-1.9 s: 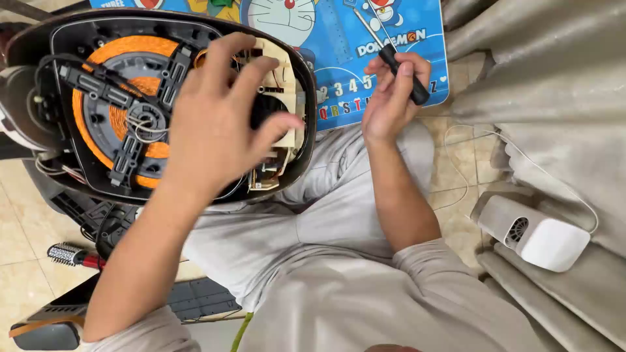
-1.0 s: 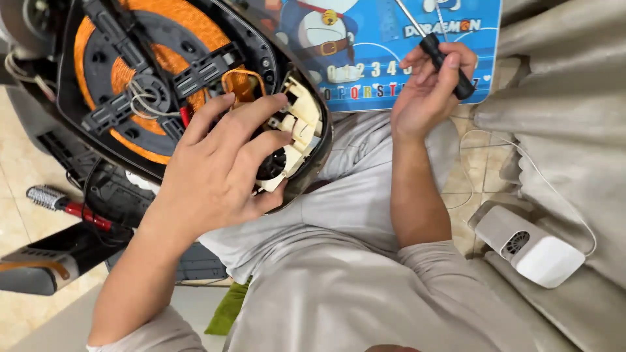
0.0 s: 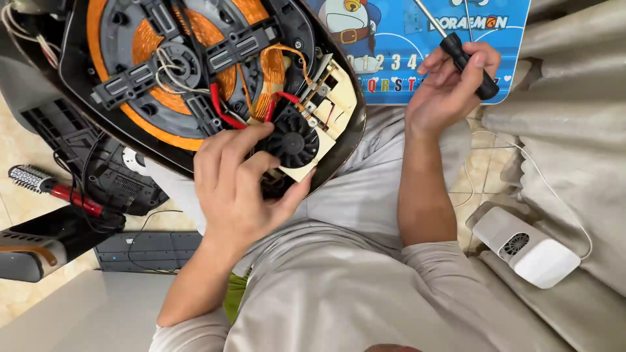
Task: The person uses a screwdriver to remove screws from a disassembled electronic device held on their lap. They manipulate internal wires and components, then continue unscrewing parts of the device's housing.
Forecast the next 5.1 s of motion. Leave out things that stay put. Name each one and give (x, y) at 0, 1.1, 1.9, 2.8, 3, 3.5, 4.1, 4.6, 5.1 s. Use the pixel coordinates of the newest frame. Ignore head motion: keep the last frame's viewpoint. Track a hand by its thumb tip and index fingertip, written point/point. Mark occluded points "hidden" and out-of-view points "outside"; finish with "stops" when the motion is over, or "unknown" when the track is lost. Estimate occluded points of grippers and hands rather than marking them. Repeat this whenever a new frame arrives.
black-handled screwdriver: (453, 46) (430, 191) (371, 121) (373, 118) (376, 114) (373, 116) (374, 114) (378, 109) (378, 103)
left hand: (306, 163)/(271, 161) (315, 159)/(283, 170) (316, 158)/(285, 173) (318, 153)/(284, 177) stops
right hand: (484, 60)/(470, 47) (437, 224)/(492, 201) (370, 128)/(400, 128) (362, 123)/(407, 122) (364, 120)/(412, 117) (365, 120)/(400, 121) (358, 123)/(389, 107) (368, 117)/(405, 121) (376, 110)/(397, 104)

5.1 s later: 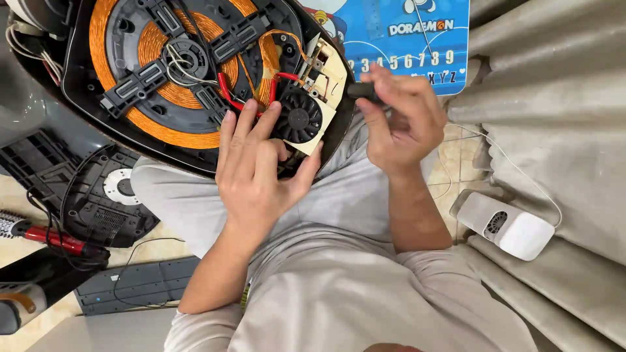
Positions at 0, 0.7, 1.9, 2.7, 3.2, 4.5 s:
right hand: (358, 98)/(377, 87) (350, 96)/(378, 92) (356, 94)/(383, 82) (352, 94)/(394, 76) (344, 96)/(378, 89) (355, 95)/(374, 72)

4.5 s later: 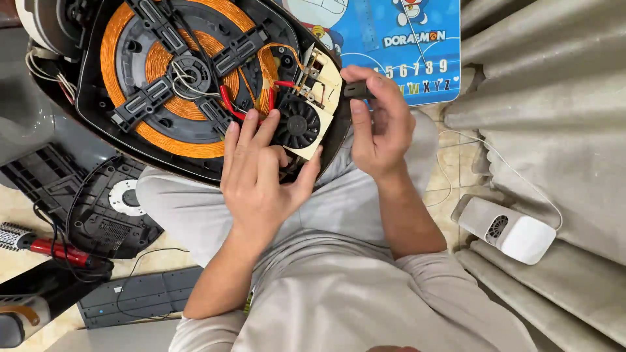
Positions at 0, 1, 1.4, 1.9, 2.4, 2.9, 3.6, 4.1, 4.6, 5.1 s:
right hand: (352, 103)/(368, 81) (350, 108)/(367, 89) (343, 102)/(362, 91) (354, 105)/(373, 100) (350, 105)/(371, 102) (350, 106)/(369, 100) (353, 105)/(374, 85) (353, 104)/(379, 79) (346, 99)/(379, 74) (341, 99)/(380, 73)

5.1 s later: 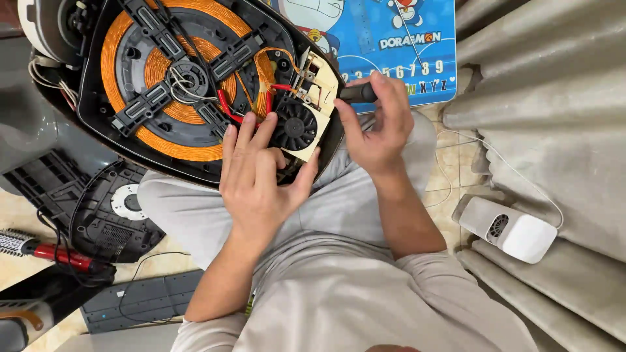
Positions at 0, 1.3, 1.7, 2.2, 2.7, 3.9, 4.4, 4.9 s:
black-handled screwdriver: (353, 94) (349, 89) (349, 89) (351, 93) (347, 92) (461, 106) (308, 31) (300, 31)
left hand: (310, 148)/(281, 169) (310, 146)/(282, 164) (310, 146)/(281, 165) (310, 147)/(281, 165) (310, 146)/(283, 165) (315, 147)/(289, 163) stops
right hand: (338, 101)/(374, 75) (337, 101)/(365, 79) (343, 97)/(368, 79) (344, 102)/(368, 87) (341, 101)/(361, 84) (447, 111)/(577, 130) (310, 42)/(335, 5) (300, 43)/(319, 8)

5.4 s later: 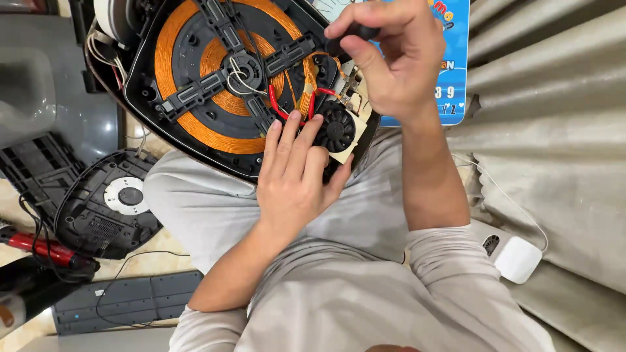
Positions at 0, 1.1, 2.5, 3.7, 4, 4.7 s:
black-handled screwdriver: (344, 40) (360, 23) (358, 17) (367, 16) (370, 9) (365, 5)
left hand: (346, 152)/(322, 157) (346, 150)/(321, 159) (347, 150)/(321, 159) (337, 49)/outside (348, 50)/(366, 3) (345, 50)/outside
right hand: (343, 41)/(367, 19) (372, 20)/outside (372, 15)/outside (365, 20)/outside (357, 24)/outside (361, 26)/outside

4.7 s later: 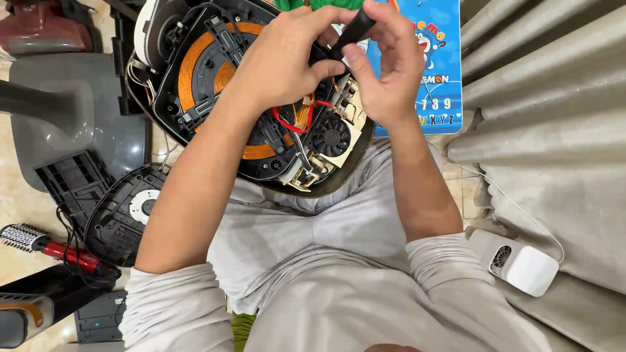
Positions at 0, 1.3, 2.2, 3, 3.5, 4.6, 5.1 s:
black-handled screwdriver: (347, 36) (351, 40) (349, 39) (353, 29) (328, 40) (440, 32) (461, 99)
left hand: (334, 73)/(352, 19) (317, 74)/(359, 22) (319, 72)/(358, 15) (327, 63)/(355, 12) (321, 70)/(321, 17) (316, 39)/(316, 32) (316, 53)/(323, 41)
right hand: (346, 53)/(369, 11) (351, 59)/(374, 9) (338, 58)/(375, 5) (348, 52)/outside (325, 61)/(328, 15) (399, 40)/outside (443, 95)/(452, 90)

